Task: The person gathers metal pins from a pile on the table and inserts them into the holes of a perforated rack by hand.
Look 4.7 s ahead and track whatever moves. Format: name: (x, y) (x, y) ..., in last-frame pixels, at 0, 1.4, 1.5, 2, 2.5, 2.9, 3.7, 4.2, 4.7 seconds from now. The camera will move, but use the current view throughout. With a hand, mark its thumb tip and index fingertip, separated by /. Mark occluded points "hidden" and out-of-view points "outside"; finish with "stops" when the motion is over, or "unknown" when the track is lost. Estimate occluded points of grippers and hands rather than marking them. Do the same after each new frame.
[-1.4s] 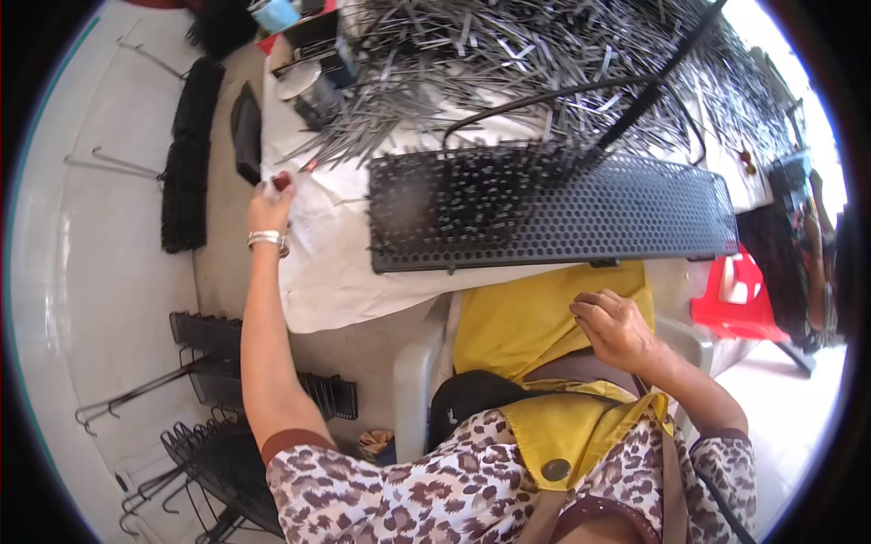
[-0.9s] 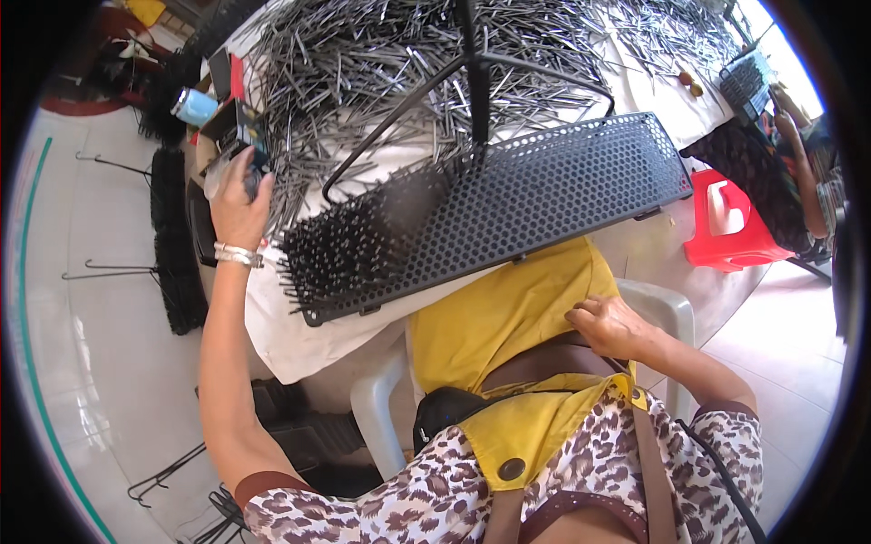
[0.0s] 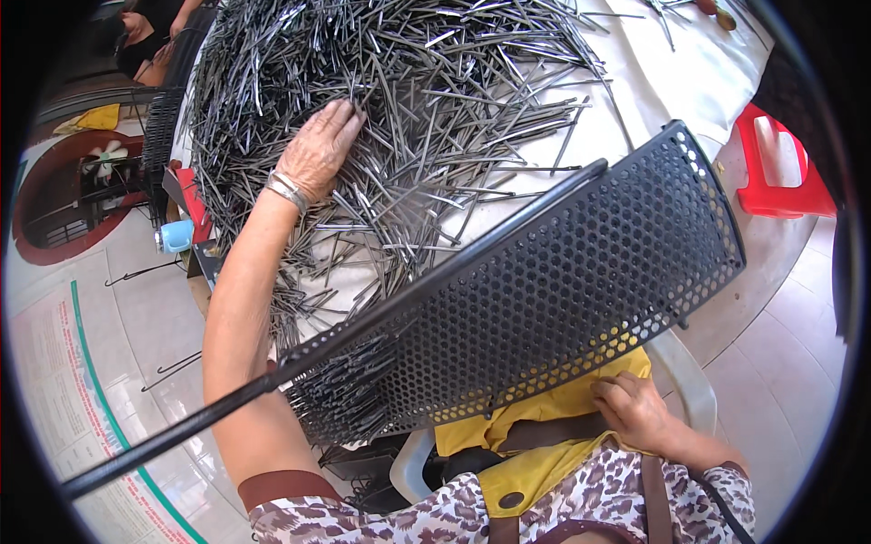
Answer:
black perforated rack with hook handle: (524, 299) (524, 299) (524, 299) (524, 299) (524, 299) (524, 299) (524, 299) (524, 299) (501, 261)
bunch of metal pins: hidden (360, 116) (318, 100) (297, 144) (307, 142) (310, 150) (267, 147) (256, 143) (204, 224)
left hand: (330, 157)/(362, 111) (357, 138)/(338, 111) (338, 131)/(314, 109) (329, 142)/(331, 147) (315, 122)/(336, 145) (318, 128)/(326, 135) (250, 101)/(251, 121) (221, 115)/(226, 125) (181, 185)/(196, 199)
right hand: (601, 404)/(601, 390) (602, 390)/(599, 382) (617, 383)/(613, 377) (487, 131)/(484, 122) (346, 123)/(339, 93) (358, 111)/(353, 81) (325, 176)/(348, 109) (384, 147)/(407, 141) (669, 93)/(682, 63)

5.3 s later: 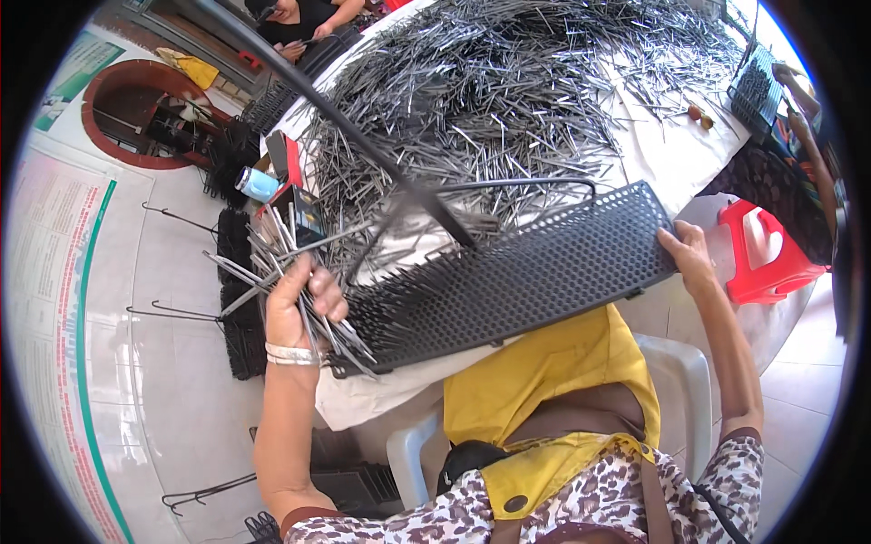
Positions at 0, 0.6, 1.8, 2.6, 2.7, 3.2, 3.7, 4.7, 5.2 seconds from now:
bunch of metal pins: (297, 283) (438, 359) (450, 363) (444, 360) (448, 354) (459, 358) (456, 352) (450, 355) (459, 356)
left hand: (297, 254)/(309, 264) (466, 350)/(469, 355) (475, 359)/(476, 356) (463, 363)/(462, 354) (465, 353)/(464, 342) (475, 372)/(476, 348) (479, 357)/(477, 349) (473, 360)/(474, 348) (486, 367)/(485, 354)
right hand: (659, 232)/(660, 243) (525, 339)/(514, 325) (438, 228)/(448, 224) (444, 320)/(457, 316) (450, 324)/(452, 323) (464, 327)/(466, 306) (477, 275)/(482, 252) (439, 292)/(439, 282) (462, 310)/(464, 307)

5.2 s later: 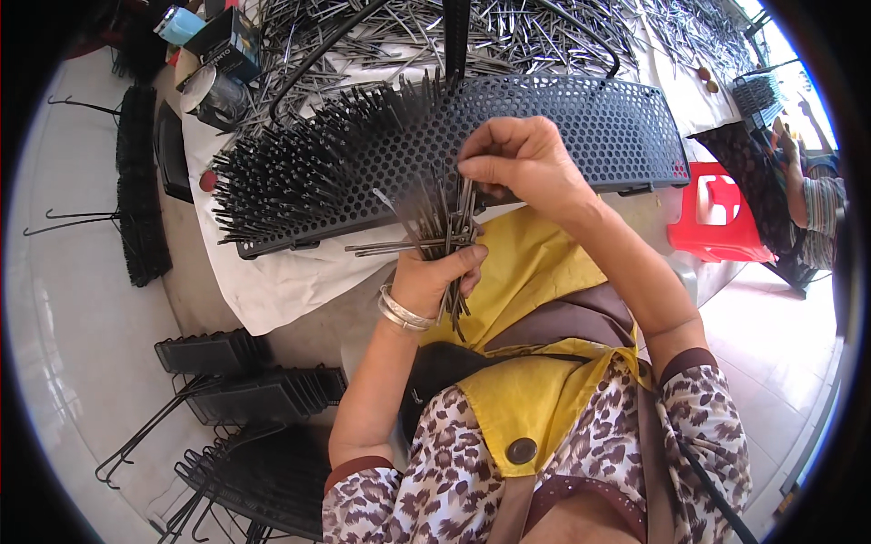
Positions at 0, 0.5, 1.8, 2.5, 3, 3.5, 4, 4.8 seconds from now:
bunch of metal pins: (442, 234) (428, 234) (420, 235) (421, 236) (428, 234) (432, 235) (446, 231) (461, 229)
left hand: (483, 251)/(476, 234) (469, 240)/(463, 227) (454, 241)/(449, 225) (456, 240)/(452, 227) (461, 237)/(455, 225) (468, 243)/(464, 227) (484, 235)/(478, 225) (495, 234)/(489, 234)
right hand: (465, 169)/(466, 165) (513, 49)/(515, 49) (442, 51)/(440, 35) (447, 79)/(444, 73) (447, 86)/(443, 79) (441, 81)/(448, 69) (438, 231)/(440, 136) (520, 82)/(526, 77)

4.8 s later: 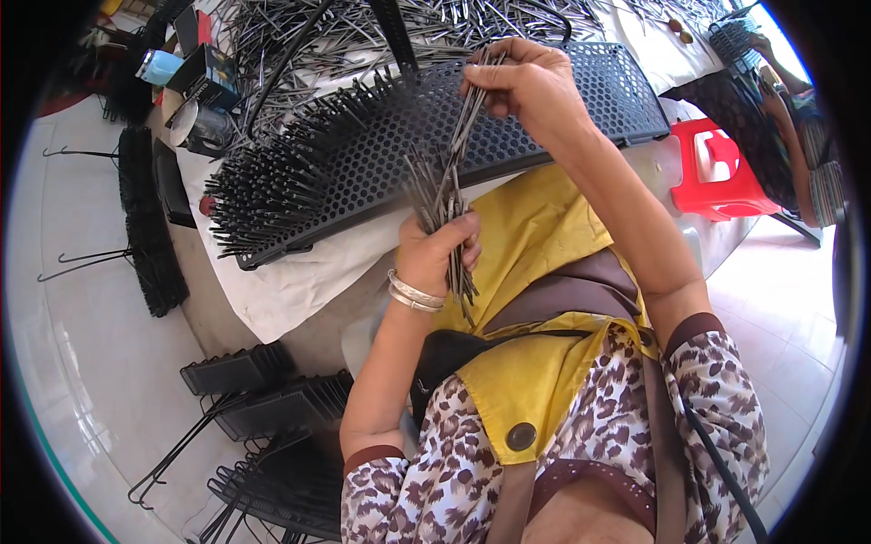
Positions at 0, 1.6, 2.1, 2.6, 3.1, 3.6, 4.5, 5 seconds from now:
bunch of metal pins: (441, 218) (436, 210) (488, 220) (473, 239) (479, 241) (462, 247) (459, 268) (438, 260)
left hand: (474, 218)/(470, 219) (469, 202)/(465, 200) (513, 232)/(497, 198) (496, 256)/(483, 229) (505, 261)/(495, 230) (481, 245)/(485, 238) (484, 270)/(482, 266) (466, 257)/(468, 257)
right hand: (472, 66)/(477, 60) (537, 135)/(530, 110) (504, 179)/(500, 156) (497, 209)/(493, 190) (494, 213)/(491, 195) (671, 259)/(624, 269) (614, 440)/(600, 414) (191, 202)/(198, 190)

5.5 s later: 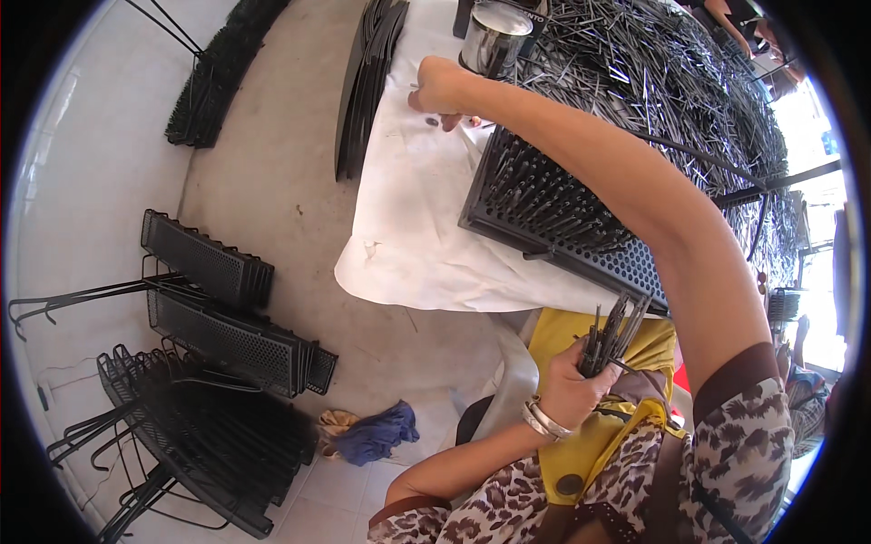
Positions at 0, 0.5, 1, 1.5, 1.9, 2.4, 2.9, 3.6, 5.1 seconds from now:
bunch of metal pins: (606, 347) (601, 336) (564, 345) (557, 339) (652, 341) (666, 315) (660, 296) (616, 324) (557, 319)
whole red plum: (757, 274) (757, 274) (757, 274) (757, 274) (757, 274) (755, 270) (754, 266) (801, 215) (352, 37)
yellow-green plum: (757, 287) (757, 287) (757, 287) (757, 287) (757, 287) hidden hidden (795, 231) (398, 61)
left hand: (618, 362)/(617, 359) (614, 356)/(611, 352) (583, 364)/(581, 364) (573, 354)/(571, 347) (653, 356)/(651, 344) (665, 340)/(650, 344) (663, 331)/(646, 341) (623, 341)/(612, 342) (580, 334)/(580, 339)
right hand: (420, 101)/(436, 107) (458, 111)/(447, 112) (411, 120)/(405, 116) (678, 311)/(685, 296) (694, 359)/(689, 354) (748, 289)/(751, 285) (747, 267)/(747, 265) (799, 218)/(797, 205) (353, 63)/(349, 36)

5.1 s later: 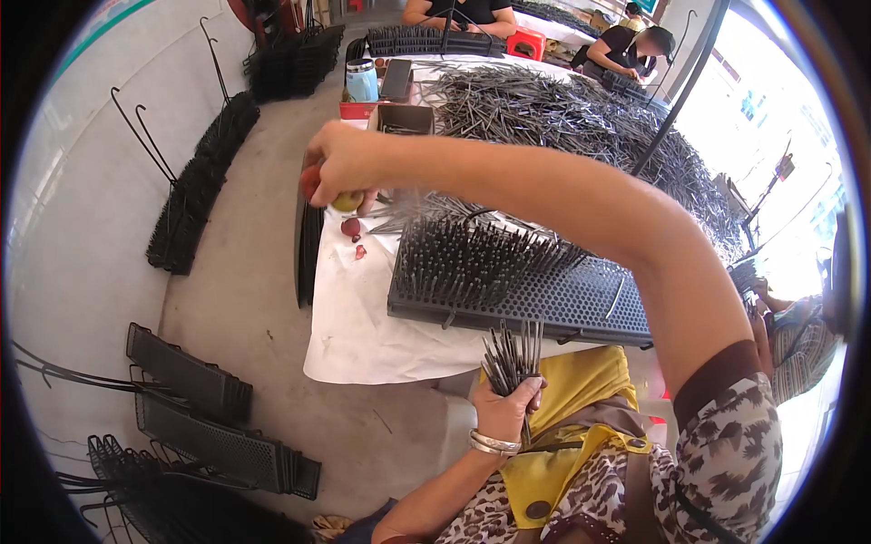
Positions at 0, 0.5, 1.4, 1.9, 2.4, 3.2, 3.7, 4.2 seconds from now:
bunch of metal pins: (513, 374) (509, 372) (507, 365) (506, 365) (502, 364) (496, 373) (500, 379) (545, 381)
whole red plum: (312, 182) (310, 160) (329, 164) (360, 138) (367, 62) (342, 86) hidden hidden
yellow-green plum: (346, 199) (342, 177) (364, 184) (392, 156) (397, 87) (366, 95) hidden hidden
left hand: (537, 378)/(539, 383) (532, 378)/(533, 383) (531, 372)/(533, 376) (529, 374)/(531, 379) (527, 371)/(528, 376) (519, 379)/(523, 383) (523, 382)/(523, 384) (564, 391)/(561, 378)
right hand: (316, 203)/(310, 181) (312, 183)/(308, 162) (334, 189)/(328, 172) (358, 156)/(354, 136) (364, 82)/(358, 62) (365, 52)/(355, 34) (577, 357)/(569, 343) (584, 346)/(570, 332)

